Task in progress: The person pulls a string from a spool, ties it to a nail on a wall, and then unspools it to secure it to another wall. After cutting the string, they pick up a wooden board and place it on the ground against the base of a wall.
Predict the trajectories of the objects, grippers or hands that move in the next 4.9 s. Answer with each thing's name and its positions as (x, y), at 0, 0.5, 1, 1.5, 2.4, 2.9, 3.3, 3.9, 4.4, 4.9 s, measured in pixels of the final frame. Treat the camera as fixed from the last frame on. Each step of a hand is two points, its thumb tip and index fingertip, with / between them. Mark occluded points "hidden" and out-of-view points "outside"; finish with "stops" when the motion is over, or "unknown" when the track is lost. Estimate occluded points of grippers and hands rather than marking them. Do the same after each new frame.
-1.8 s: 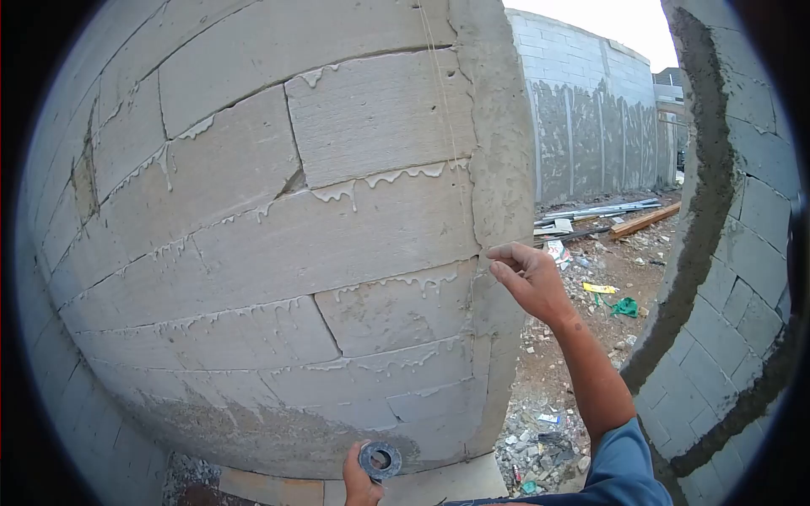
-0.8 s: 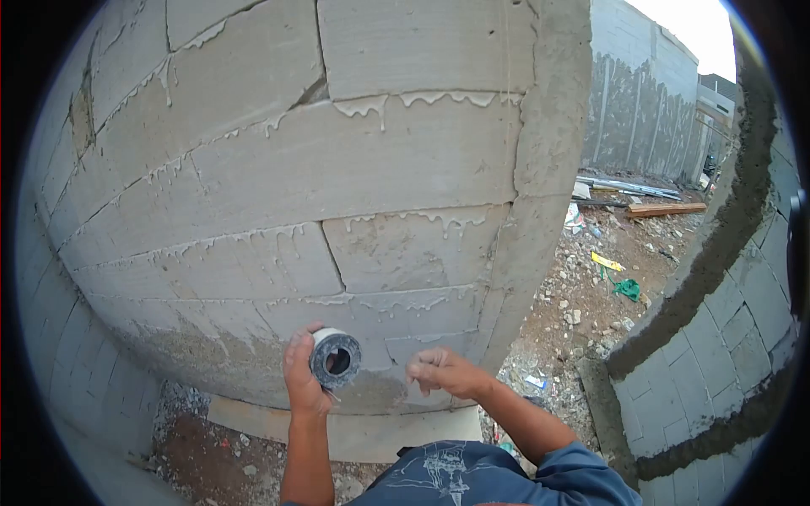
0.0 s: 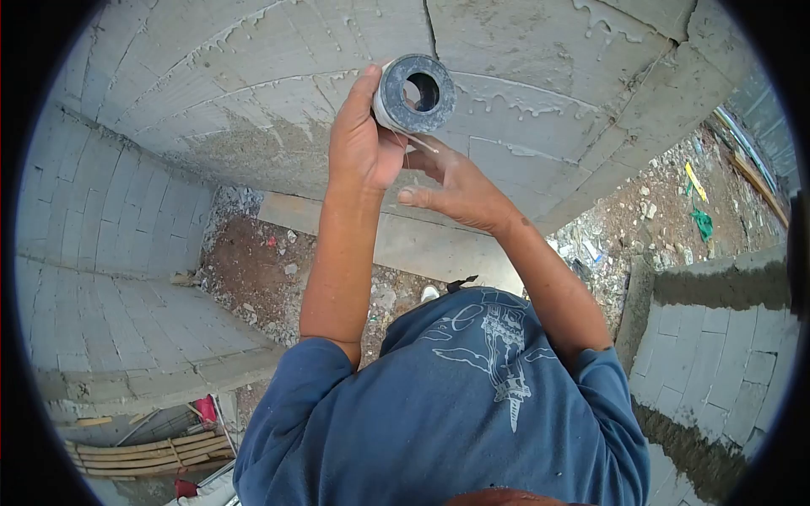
dark spool of white string: (414, 95) (343, 129) (258, 185) (354, 249) (450, 281) (459, 271) (454, 271) (447, 264) (438, 263) (426, 269)
thin white string: (420, 143) (633, 163) (651, 224) (659, 236) (560, 203) (526, 187) (527, 211) (506, 224) (497, 223) (481, 235)
left hand: (371, 69)/(382, 71) (324, 108)/(321, 106) (239, 171)/(240, 172) (349, 230)/(366, 243) (529, 219)/(525, 200) (525, 207)/(536, 204) (490, 190)/(497, 199) (484, 183)/(489, 192) (473, 172)/(478, 182) (460, 179)/(465, 182)
right hand: (409, 185)/(410, 146) (692, 165)/(680, 174) (721, 251)/(717, 245) (677, 210)/(666, 207) (599, 183)/(570, 183) (546, 186)/(522, 203) (568, 224)/(564, 215) (606, 250)/(603, 254) (610, 283)/(611, 287) (592, 308)/(597, 313)

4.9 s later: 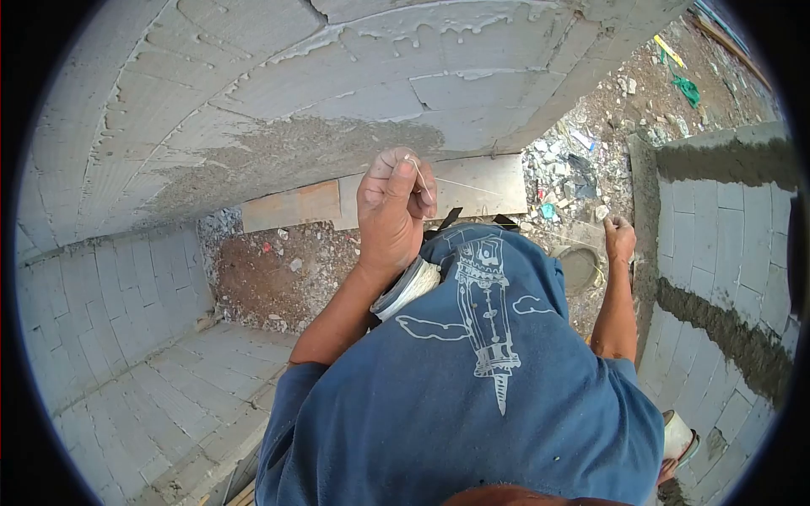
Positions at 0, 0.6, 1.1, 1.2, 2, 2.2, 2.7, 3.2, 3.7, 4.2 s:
dark spool of white string: (406, 290) (413, 307) (415, 307) (416, 306) (430, 293) (432, 290) (431, 286) (430, 292) (433, 292) (438, 293)
thin white string: (462, 187) (456, 175) (465, 182) (464, 164) (481, 164) (484, 168) (486, 168) (495, 156) (511, 195) (509, 183)
left hand: (405, 162)/(414, 162) (428, 177)/(430, 181) (450, 184)/(452, 177) (450, 182)/(448, 168) (479, 180)/(477, 175) (489, 173)/(483, 163) (482, 179)/(481, 180) (520, 211)/(527, 189) (499, 200)/(499, 191) (503, 193)/(502, 182)
right hand: (605, 218)/(612, 222) (459, 191)/(452, 179) (516, 153)/(506, 169) (489, 177)/(485, 175) (497, 173)/(491, 157) (501, 168)/(493, 154) (500, 169)/(496, 162) (523, 163)/(516, 159) (528, 200)/(530, 203) (519, 185)/(509, 191)

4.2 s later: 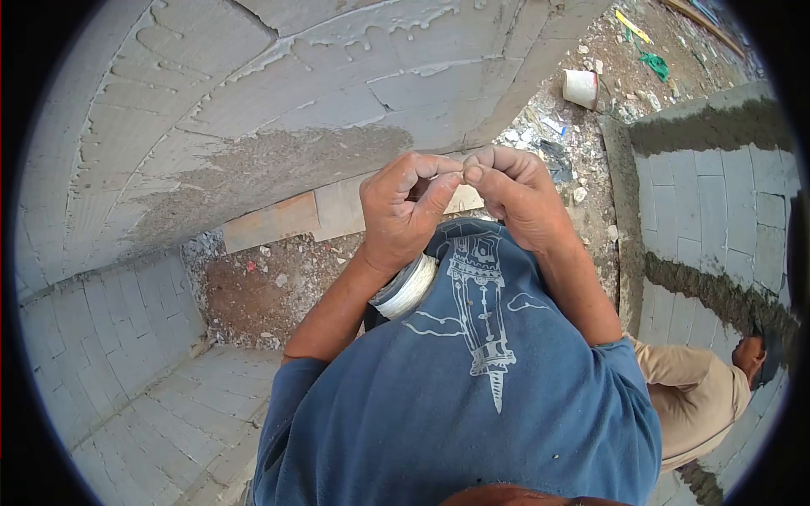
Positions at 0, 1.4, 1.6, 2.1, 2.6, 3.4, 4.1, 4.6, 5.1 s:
dark spool of white string: (404, 287) (407, 275) (407, 276) (406, 281) (414, 286) (426, 296) (462, 302) (529, 304) (578, 303)
thin white string: (463, 170) (473, 173) (475, 174) (473, 176) (476, 186) (477, 226) (514, 202) (574, 239) (616, 210)
left hand: (458, 180)/(456, 169) (462, 183)/(463, 175) (465, 180)/(466, 171) (463, 181)/(459, 166) (467, 186)/(465, 184) (462, 189)/(453, 191) (508, 202)/(499, 200) (576, 201)/(576, 213) (611, 223)/(619, 221)
right hand: (473, 170)/(465, 178) (485, 166)/(483, 174) (485, 166)/(485, 166) (488, 171)/(479, 176) (488, 183)/(487, 191) (500, 250)/(497, 246) (530, 216)/(531, 194) (592, 258)/(593, 242) (619, 207)/(615, 208)

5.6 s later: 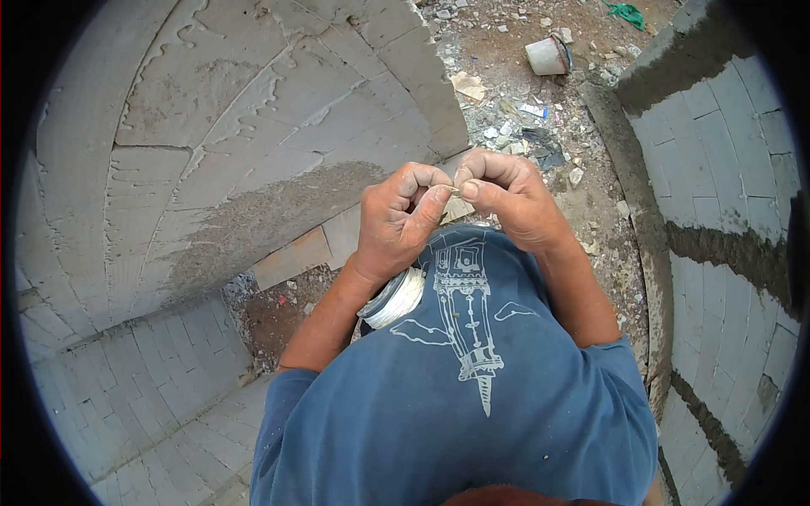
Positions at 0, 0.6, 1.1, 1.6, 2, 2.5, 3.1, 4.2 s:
dark spool of white string: (392, 299) (390, 301) (317, 308) (271, 304) (149, 293) hidden hidden hidden
thin white string: (454, 190) (446, 184) (348, 220) (281, 202) (63, 192) hidden hidden hidden
left hand: (445, 191)/(443, 188) (434, 188)/(434, 182) (326, 207)/(323, 214) (261, 274)/(284, 276) (124, 266)/(131, 237) unknown
right hand: (466, 185)/(459, 188) (459, 185)/(453, 188) (377, 231)/(381, 228) (225, 167)/(215, 145) unknown

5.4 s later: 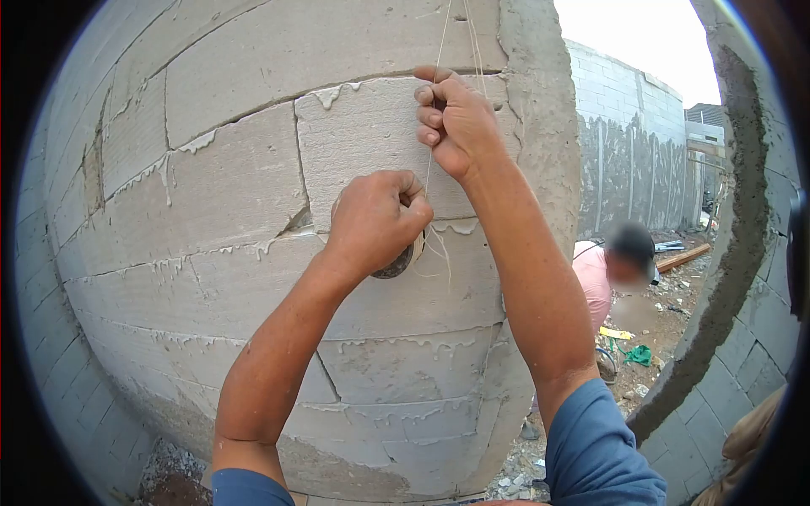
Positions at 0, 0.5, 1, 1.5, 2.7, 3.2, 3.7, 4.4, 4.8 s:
dark spool of white string: (399, 253) (371, 346) (351, 420) outside hidden outside (113, 488) (74, 393) (66, 345)
thin white string: (429, 164) (430, 236) (380, 329) (343, 456) (295, 430) (249, 481) (145, 488) (82, 377) (68, 343)
left hand: (417, 205)/(411, 208) (403, 315)/(401, 311) (344, 391)/(347, 396) outside/(290, 498) outside outside (113, 484)/(109, 480) (71, 393)/(73, 389) (63, 347)/(66, 339)
right hand: (436, 91)/(420, 74) (437, 116)/(419, 121) (418, 230)/(406, 218) (311, 478)/(305, 480) (233, 495)/outside (188, 481)/(195, 496) unknown

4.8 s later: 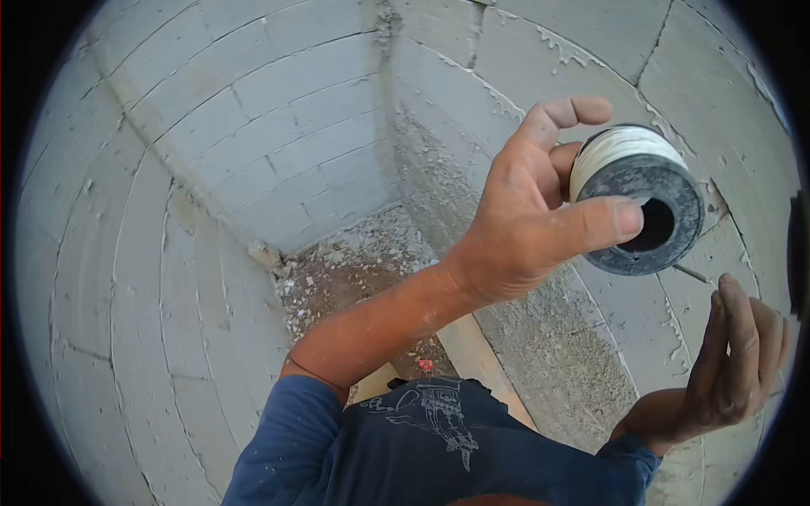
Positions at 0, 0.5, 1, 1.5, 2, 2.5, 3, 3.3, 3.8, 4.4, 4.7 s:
dark spool of white string: (637, 202) (661, 143) (697, 254) (718, 329) (702, 364) (703, 373) (703, 373) (700, 379) (699, 377) (652, 402) (612, 441)
thin white string: (715, 285) hidden (760, 338) (743, 425) (722, 453) (705, 454) (710, 480) (698, 479) (685, 469) (669, 474) (666, 458)
left hand: (640, 225)/(612, 130) (656, 118)/(663, 134) (710, 219)/(706, 243) (729, 315)/(721, 324) (719, 338)/(715, 355) (714, 365)/(721, 356) (718, 369)/(727, 356) (713, 377)/(726, 363) (711, 369)/(716, 353) (622, 429)/(663, 413) (684, 355)/(690, 349)
right hand: (730, 297)/(741, 276) (725, 218)/(727, 208) (742, 337)/(752, 342) (732, 379)/(724, 371) (705, 417)/(702, 414) (688, 434)/(697, 438) (705, 423)/(698, 422) (691, 425)/(678, 422) (663, 412)/(651, 414) (642, 436)/(630, 444) (609, 488)/(596, 480)

